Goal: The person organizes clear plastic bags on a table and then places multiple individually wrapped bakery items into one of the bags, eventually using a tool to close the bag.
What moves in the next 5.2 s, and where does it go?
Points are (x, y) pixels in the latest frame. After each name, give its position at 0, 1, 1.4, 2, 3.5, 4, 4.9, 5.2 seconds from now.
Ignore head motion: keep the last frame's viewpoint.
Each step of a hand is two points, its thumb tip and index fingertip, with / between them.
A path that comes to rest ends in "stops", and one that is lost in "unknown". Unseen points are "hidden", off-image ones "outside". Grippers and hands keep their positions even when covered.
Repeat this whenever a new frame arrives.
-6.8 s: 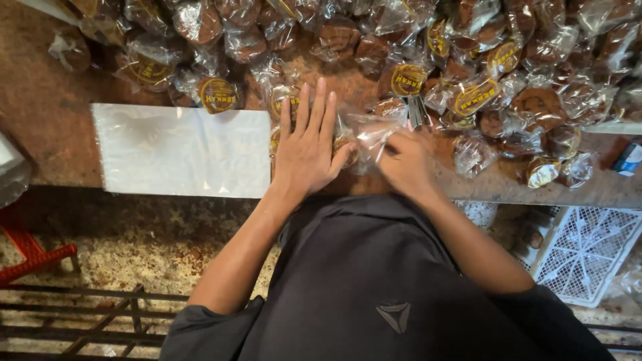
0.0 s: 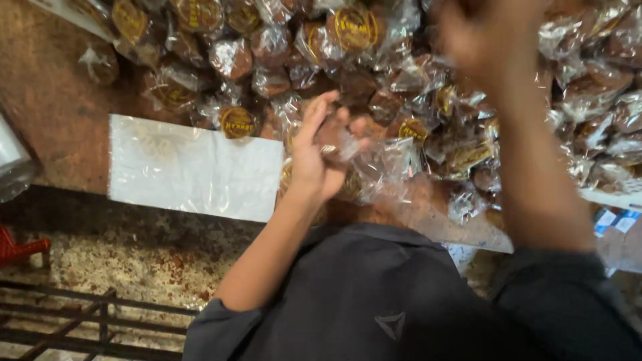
clear plastic bag of wrapped cakes: (336, 165) (342, 165) (341, 161) (347, 166) (335, 174) (351, 161) (342, 166) (342, 165)
wrapped brown cakes: (334, 136) (440, 204) (407, 166) hidden hidden hidden hidden hidden
left hand: (323, 104)/(335, 98) (378, 183)/(388, 164) (385, 188)/(412, 149) (343, 148)/(329, 157) (401, 139)/(389, 149) (383, 193)/(379, 145) (364, 200)/(364, 145) (360, 202)/(375, 160)

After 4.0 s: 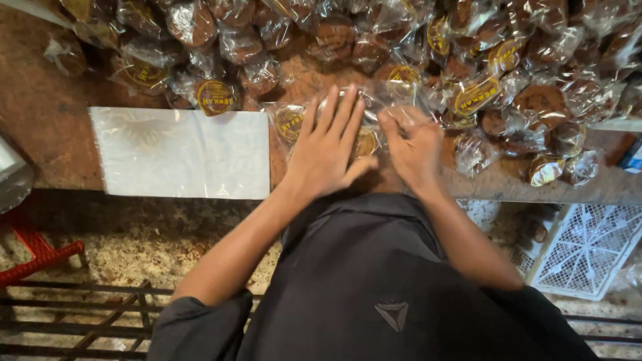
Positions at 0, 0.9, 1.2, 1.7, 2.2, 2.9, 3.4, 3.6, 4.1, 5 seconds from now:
clear plastic bag of wrapped cakes: (339, 125) (331, 133) (331, 132) (337, 130) (335, 131) (336, 133) (367, 142) (399, 139) (389, 154) (392, 153)
left hand: (376, 155)/(364, 102) (360, 166)/(348, 105) (355, 169)/(362, 120) (347, 172)/(370, 136) (344, 173)/(370, 136) (356, 174)/(370, 132) (363, 165)/(366, 118) (367, 161)/(371, 119) (354, 148)/(368, 147) (388, 177)/(385, 153)
right hand: (380, 122)/(380, 118) (361, 151)/(357, 125) (369, 137)/(366, 132) (376, 154)/(375, 139) (374, 142)/(368, 137) (380, 138)/(371, 140) (417, 161)/(397, 172) (479, 127)/(483, 148) (428, 157)/(431, 139) (375, 184)/(395, 181)

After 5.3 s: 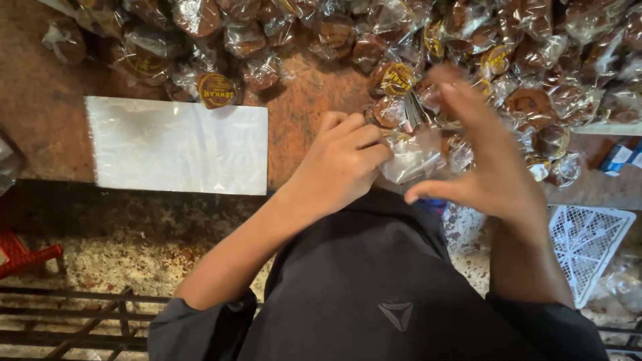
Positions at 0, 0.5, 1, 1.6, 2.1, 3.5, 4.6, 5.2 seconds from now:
clear plastic bag of wrapped cakes: (401, 160) (402, 141) (392, 137) (381, 155) (379, 167) (368, 123) (362, 132) (367, 131)
metal stapler with pink tip: (412, 110) (412, 110) (412, 110) (412, 110) (412, 110) (425, 143) (389, 155) (392, 151)
left hand: (381, 151)/(379, 160) (384, 142)/(391, 119) (378, 135)/(382, 115) (377, 137)/(378, 121) (383, 186)/(376, 165) (367, 144)/(361, 141) (366, 145)/(362, 140) (370, 144)/(366, 133)
right hand: (401, 198)/(417, 107) (414, 136)/(446, 127) (397, 145)/(408, 140) (398, 148)/(395, 143) (392, 173)/(407, 166) (394, 162)/(406, 127) (364, 151)/(368, 136) (371, 147)/(376, 132)

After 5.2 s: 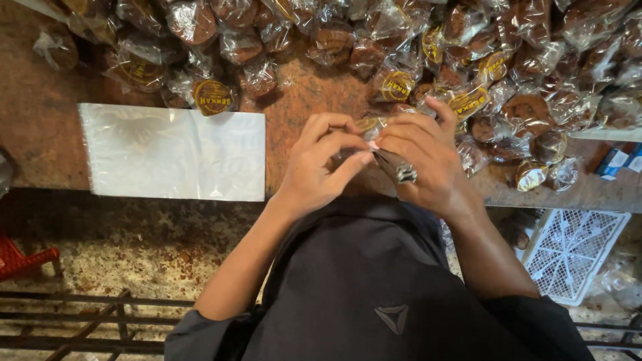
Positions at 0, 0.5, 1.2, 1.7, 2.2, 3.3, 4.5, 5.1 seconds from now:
clear plastic bag of wrapped cakes: (369, 145) (354, 120) (363, 115) stops
metal stapler with pink tip: (393, 162) (443, 130) (395, 178) (399, 165) (390, 168) (375, 163) (372, 149) (376, 150)
small blue and white staple box: (612, 162) (612, 162) (612, 162) (612, 162) (612, 162) (579, 167) (416, 153) (418, 153)
left hand: (371, 157)/(367, 145) (317, 87)/(314, 85) (411, 156)/(419, 160) (408, 150)/(422, 147) (398, 143)/(406, 154) (403, 156)/(408, 150) (396, 147)/(399, 141) (394, 149)/(403, 137)
right hand: (372, 159)/(377, 144) (438, 148)/(448, 129) (439, 146)/(451, 139) (429, 144)/(440, 129) (403, 171)/(408, 167) (561, 176)/(592, 167) (447, 158)/(449, 151) (445, 161)/(447, 158)

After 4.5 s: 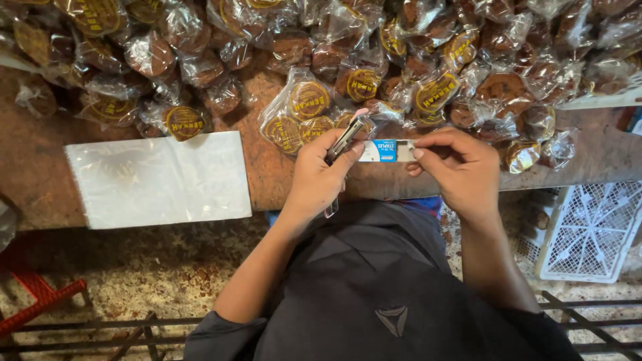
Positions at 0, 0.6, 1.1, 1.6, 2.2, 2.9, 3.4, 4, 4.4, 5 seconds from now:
metal stapler with pink tip: (339, 152) (341, 153) (342, 154) (337, 150) (344, 153) (335, 149) (335, 148) (344, 152) (325, 157) (352, 168)
small blue and white staple box: (383, 150) (381, 151) (377, 153) (373, 146) (382, 149) (374, 146) (374, 144) (383, 150) (584, 113) (613, 137)
strip of staples: hidden hidden hidden hidden hidden (447, 156) (446, 153) (430, 155) hidden hidden
left hand: (361, 148)/(363, 141) (358, 150)/(364, 137) (353, 155)/(362, 144) (350, 147)/(357, 135) (358, 147)/(363, 135) (350, 142)/(353, 131) (348, 139)/(352, 131) (360, 143)/(362, 135) (346, 151)/(342, 134) (373, 177)/(374, 139)
right hand: (414, 151)/(415, 145) (409, 156)/(409, 152) (400, 157)/(401, 153) (435, 139)/(438, 140) (413, 149)/(413, 130) (427, 146)/(429, 137) (425, 144)/(427, 137) (411, 149)/(413, 139) (577, 140)/(601, 134) (639, 167)/(641, 169)

